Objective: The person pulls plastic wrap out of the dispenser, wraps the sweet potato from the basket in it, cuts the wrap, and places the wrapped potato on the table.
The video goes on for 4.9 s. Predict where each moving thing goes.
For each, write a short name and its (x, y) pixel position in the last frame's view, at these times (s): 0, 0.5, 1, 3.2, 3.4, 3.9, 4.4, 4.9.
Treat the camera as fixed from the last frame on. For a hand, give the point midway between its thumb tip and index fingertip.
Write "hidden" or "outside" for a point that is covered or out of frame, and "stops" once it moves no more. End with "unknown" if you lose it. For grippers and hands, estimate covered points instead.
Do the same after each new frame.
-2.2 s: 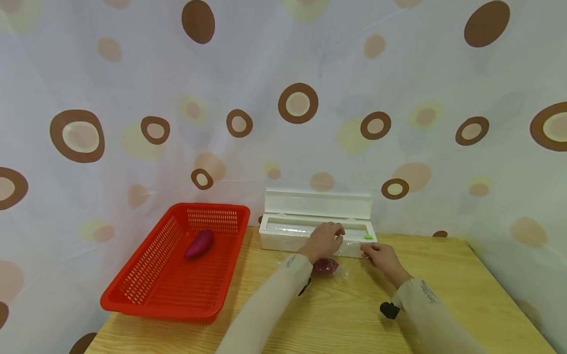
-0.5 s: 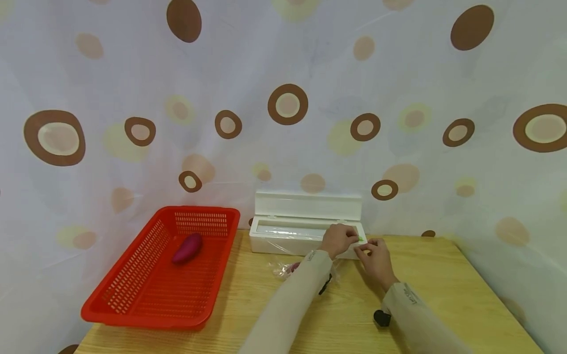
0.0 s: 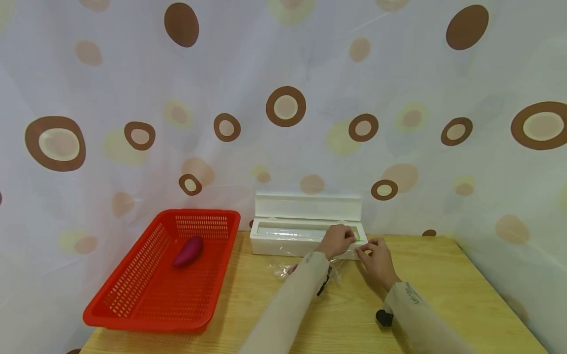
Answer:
green slide cutter: (358, 240) (354, 239) hidden (260, 235) (258, 236) (253, 235) hidden hidden
clear plastic wrap sheet: (291, 262) (292, 261) (322, 264) (307, 262) stops
left hand: (359, 237) (356, 237) (345, 237) (265, 227) (263, 228) (258, 227) (259, 232) (277, 233)

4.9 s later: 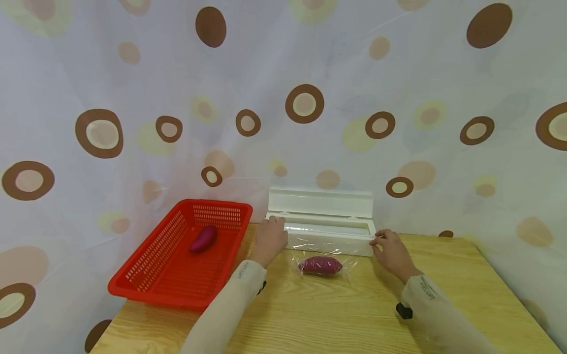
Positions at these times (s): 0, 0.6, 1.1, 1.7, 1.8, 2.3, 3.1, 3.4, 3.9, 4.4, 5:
purple sweet potato: (321, 265) (322, 266) (322, 262) (322, 264) (322, 264) (322, 259) (325, 255) (324, 254) (324, 257) (328, 262) (330, 262)
clear plastic wrap sheet: (321, 256) (323, 257) (323, 257) (323, 262) (323, 262) (324, 259) (326, 254) (326, 254) (326, 256) (330, 261) (331, 261)
left hand: (292, 226) (321, 259) (321, 261) (321, 262) (321, 262) (322, 256) (326, 253) stops
right hand: (374, 243) (347, 255) (334, 259) (335, 255) (335, 255) (339, 249) (345, 251) stops

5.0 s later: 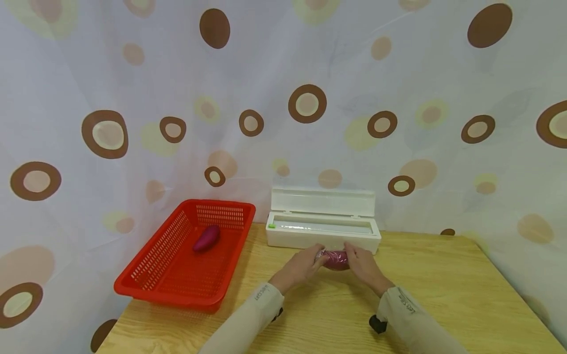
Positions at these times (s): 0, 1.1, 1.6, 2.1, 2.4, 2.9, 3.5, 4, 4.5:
purple sweet potato: (334, 260) (332, 258) (331, 256) (330, 255) (330, 254) (334, 258) (379, 257) (407, 260) (407, 262)
clear plastic wrap sheet: (334, 260) (332, 258) (331, 256) (330, 255) (330, 254) (334, 258) (379, 257) (407, 260) (407, 262)
left hand: (331, 249) (324, 245) (323, 248) (322, 244) (325, 248) (325, 250) (315, 249) (308, 247) (305, 243)
right hand: (348, 245) (346, 247) (345, 242) (343, 246) (344, 244) (345, 247) (391, 249) (422, 254) (420, 251)

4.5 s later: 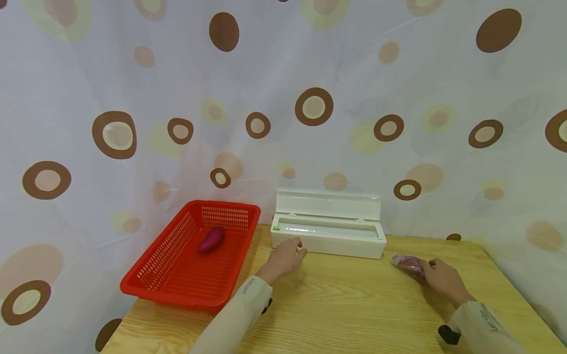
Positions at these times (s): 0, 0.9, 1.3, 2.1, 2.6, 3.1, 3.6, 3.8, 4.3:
left hand: (310, 246) (306, 224) (306, 228) (306, 227) (303, 224) (294, 224) stops
right hand: (426, 256) (363, 227) (354, 228) (355, 231) (355, 225) (356, 223) (357, 225) (359, 225) (363, 225)

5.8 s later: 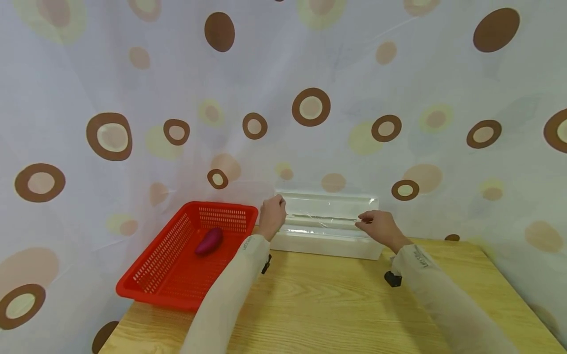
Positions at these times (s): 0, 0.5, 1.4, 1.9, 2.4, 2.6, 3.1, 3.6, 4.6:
clear plastic wrap sheet: (322, 216) (326, 215) (323, 210) (322, 207) (323, 204) (324, 203) (326, 200) (329, 205) (338, 248)
left hand: (292, 203) (296, 197) (289, 185) (286, 180) (284, 176) (284, 173) (285, 169) (284, 175) (310, 263)
right hand: (362, 220) (367, 216) (371, 198) (372, 191) (374, 186) (375, 183) (379, 179) (385, 188) (402, 244)

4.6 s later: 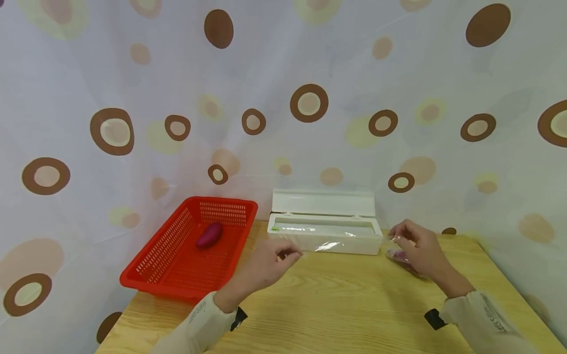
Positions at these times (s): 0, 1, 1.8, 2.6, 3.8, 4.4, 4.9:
clear plastic wrap sheet: (335, 240) (327, 279) (325, 279) stops
left hand: (308, 253) (283, 316) (282, 316) (285, 313) (251, 218) (232, 225) (228, 229)
right hand: (398, 235) (376, 316) (369, 316) stops

